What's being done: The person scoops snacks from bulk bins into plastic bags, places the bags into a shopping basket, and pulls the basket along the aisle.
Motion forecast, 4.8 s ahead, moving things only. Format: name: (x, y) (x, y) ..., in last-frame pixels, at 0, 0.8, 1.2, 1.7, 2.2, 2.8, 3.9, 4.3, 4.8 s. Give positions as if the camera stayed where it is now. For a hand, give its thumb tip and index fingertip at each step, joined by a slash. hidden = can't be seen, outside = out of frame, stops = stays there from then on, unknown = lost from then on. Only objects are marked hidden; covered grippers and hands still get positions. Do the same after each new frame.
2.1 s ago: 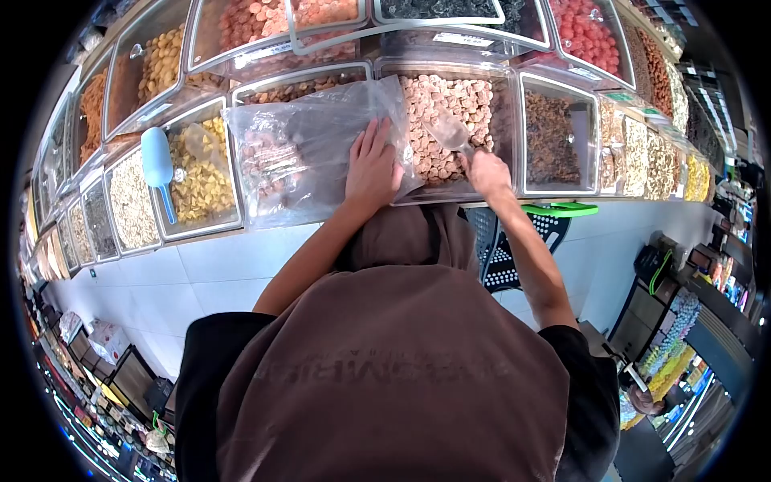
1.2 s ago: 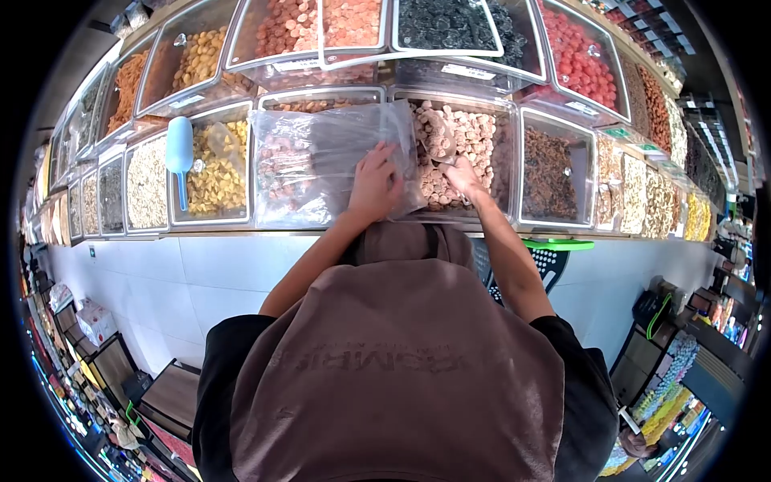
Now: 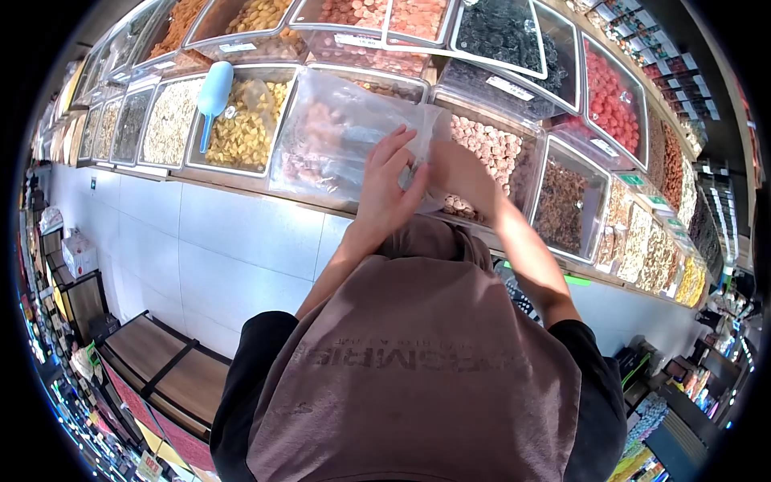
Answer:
clear plastic scoop: (488, 175) (494, 187) (491, 183) (488, 188) (486, 203) (480, 199) (454, 168) (470, 156) (486, 175)
clear plastic bag of pinkish snacks: (349, 141) (378, 137) (378, 137) (378, 137) (370, 140) (362, 136) (387, 139) (401, 143) (404, 150)
left hand: (422, 167)/(411, 169) (560, 267)/(573, 240) (587, 344)/(591, 338) (521, 239)/(526, 212) (424, 169)/(430, 140) (425, 166)/(427, 136) (425, 168)/(428, 133) (430, 168)/(433, 130) (416, 158)/(431, 117)
right hand: (426, 170)/(430, 166) (514, 198)/(517, 194) (512, 189)/(516, 186) (515, 211)/(515, 208) (500, 220)/(501, 223) (488, 215)/(491, 215) (455, 186)/(456, 188) (470, 184)/(475, 196) (505, 204)/(500, 204)

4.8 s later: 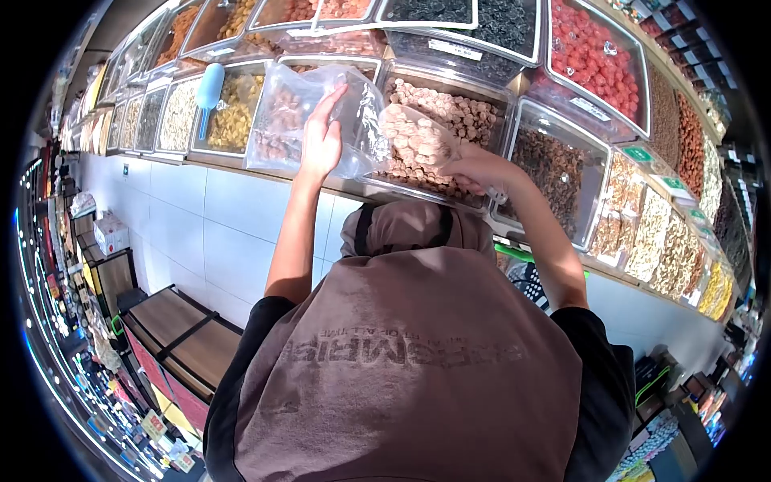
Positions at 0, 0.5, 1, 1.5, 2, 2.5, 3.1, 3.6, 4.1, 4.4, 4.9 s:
clear plastic scoop: (424, 140) (450, 142) (475, 145) (456, 115) (430, 124) (426, 125) (407, 152) (377, 130) (458, 178) (444, 167) (433, 154)
clear plastic bag of pinkish snacks: (313, 120) (283, 134) (316, 124) (316, 118) (314, 120) (314, 124) (303, 130) (286, 136) (323, 123) stops
left hand: (332, 127)/(344, 87) (326, 141)/(326, 96) (373, 153)/(361, 121) (372, 148)/(360, 119) (370, 148)/(358, 120) (363, 145)/(358, 122) (336, 148)/(348, 105) (350, 157)/(351, 121) (382, 154)/(371, 125) (387, 154)/(371, 124) (389, 155)/(372, 124)
right hand: (445, 169)/(446, 170) (321, 129)/(325, 121) (488, 169)/(495, 167) (465, 144)/(474, 132) (437, 144)/(447, 151) (437, 144)/(437, 160) (441, 171)/(447, 189) (403, 154)/(411, 152) (473, 200)/(478, 196) (457, 182)/(462, 190) (438, 172)/(442, 173)

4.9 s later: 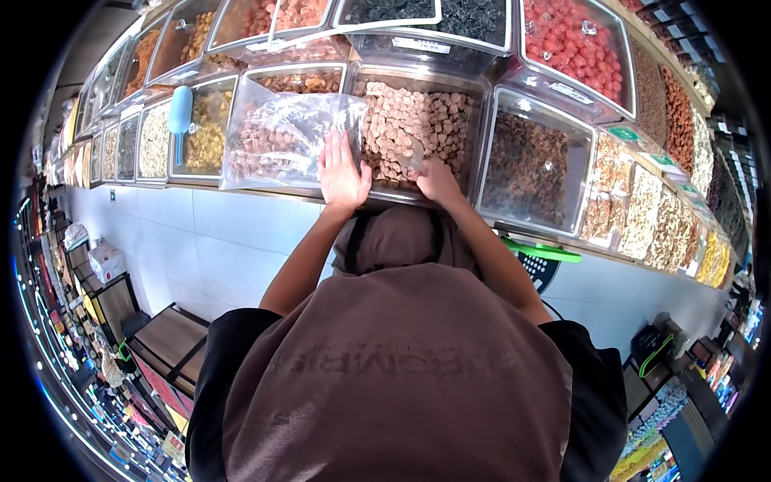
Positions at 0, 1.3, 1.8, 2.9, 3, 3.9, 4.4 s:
clear plastic scoop: (410, 154) (406, 142) (357, 151) (416, 160) (414, 159) (392, 150) (399, 155)
clear plastic bag of pinkish snacks: (292, 137) (266, 160) (262, 163) (281, 137) (281, 137) (282, 144) (266, 159)
left hand: (364, 163)/(342, 133) (299, 148)/(290, 106) (301, 168)/(310, 108) (352, 162)/(336, 130) (352, 163)/(335, 130) (351, 164)/(335, 135) (319, 160)/(298, 130)
right hand: (416, 173)/(420, 173) (419, 165)/(430, 177) (389, 174)/(402, 186) (428, 168)/(440, 172) (421, 170)/(432, 179) (408, 164)/(418, 179) (422, 170)/(430, 185)

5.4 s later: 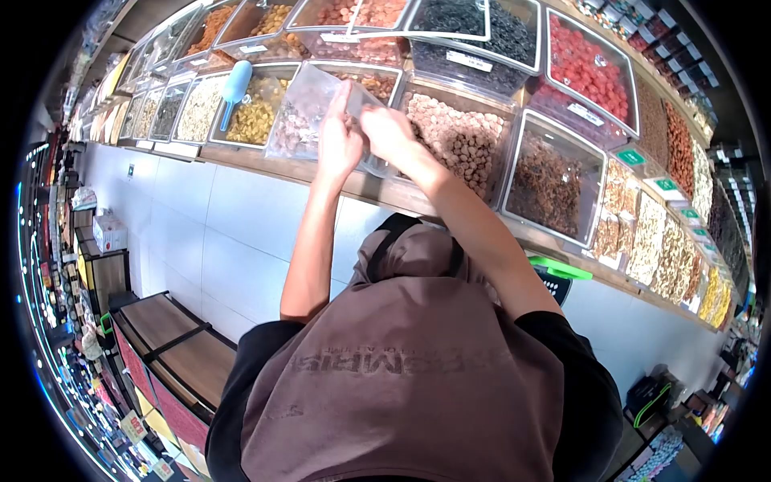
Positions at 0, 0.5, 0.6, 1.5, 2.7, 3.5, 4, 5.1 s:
clear plastic scoop: (459, 158) (469, 162) (470, 165) (549, 159) hidden (548, 163) stops
clear plastic bag of pinkish snacks: (316, 118) (339, 119) (341, 119) (318, 106) (325, 100) stops
clear bin lid with white rim: (420, 11) (420, 11) (420, 11) (420, 11) (443, 18) (465, 138) (453, 131) (454, 137)
left hand: (350, 124)/(349, 83) (403, 161)/(388, 134) (401, 166)/(388, 136) (340, 127)/(343, 114) (366, 65)/(381, 66) (399, 127)/(391, 113) (400, 141)/(392, 119) (398, 145)/(389, 121)
right hand: (368, 125)/(370, 122) (489, 194)/(487, 195) (486, 194)/(483, 196) (532, 188)/(553, 187) (499, 48)/(498, 59) (511, 178)/(508, 186) (488, 161)/(486, 172) (485, 110)/(515, 97)

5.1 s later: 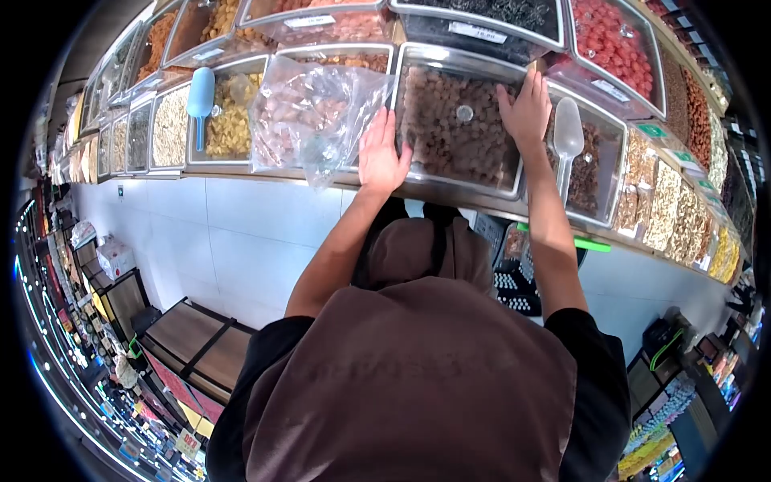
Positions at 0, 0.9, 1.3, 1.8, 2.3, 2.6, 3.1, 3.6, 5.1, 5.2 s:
clear plastic bag of pinkish snacks: (316, 116) (289, 121) (232, 124) (324, 309) (438, 451) (453, 441) (481, 416) (536, 407) (524, 277) (520, 273)
left hand: (404, 143)/(389, 114) (319, 181)/(317, 144) (190, 94)/(207, 107) (244, 352)/(263, 304) (441, 478)/(437, 459) (463, 465)/(456, 450) (453, 444)/(457, 443) (512, 444)/(516, 439) (542, 268)/(536, 265) (535, 263)/(529, 260)
right hand: (499, 87)/(533, 71) (413, 168)/(426, 151) (405, 216)/(419, 207) (407, 281)/(425, 273) (429, 391)/(452, 390) (454, 421)/(470, 417) (478, 417)/(503, 400) (541, 401)/(551, 384) (513, 292)/(508, 290) (511, 291)/(505, 290)

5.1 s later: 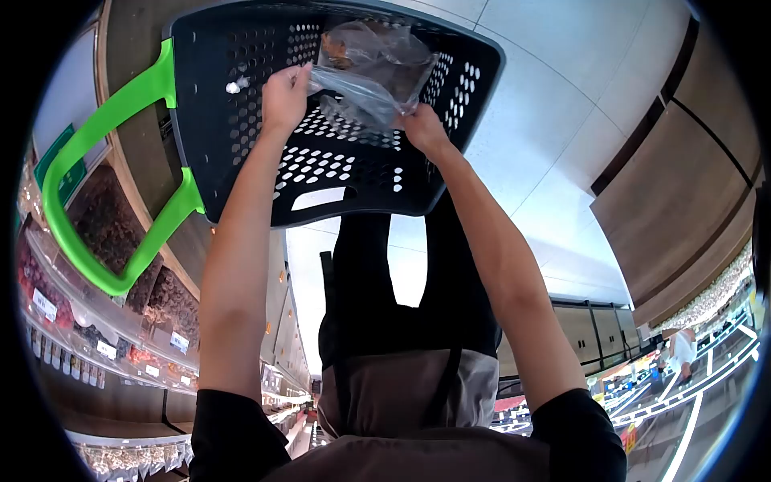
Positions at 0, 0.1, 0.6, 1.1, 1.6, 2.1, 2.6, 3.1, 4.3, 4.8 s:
black shopping basket with green handle: (335, 111) (335, 111) (335, 111) (323, 99) (387, 89) (380, 101) (355, 208) (362, 279) (338, 313) (329, 327)
left hand: (311, 65)/(311, 76) (312, 74)/(311, 83) (66, 203)/(52, 194) (64, 243)/(51, 232) (257, 359)/(246, 353) (326, 384)/(321, 369) (394, 390)/(390, 383) (425, 410)/(421, 399) (357, 391)/(360, 386) (338, 396)/(342, 393)
right hand: (399, 112)/(401, 115) (403, 109)/(407, 113) (408, 139)/(413, 139) (359, 170)/(367, 167) (285, 401)/(280, 377) (359, 371)/(372, 357) (411, 397)/(412, 387) (433, 402)/(434, 393) (344, 394)/(343, 390) (329, 392)/(327, 389)

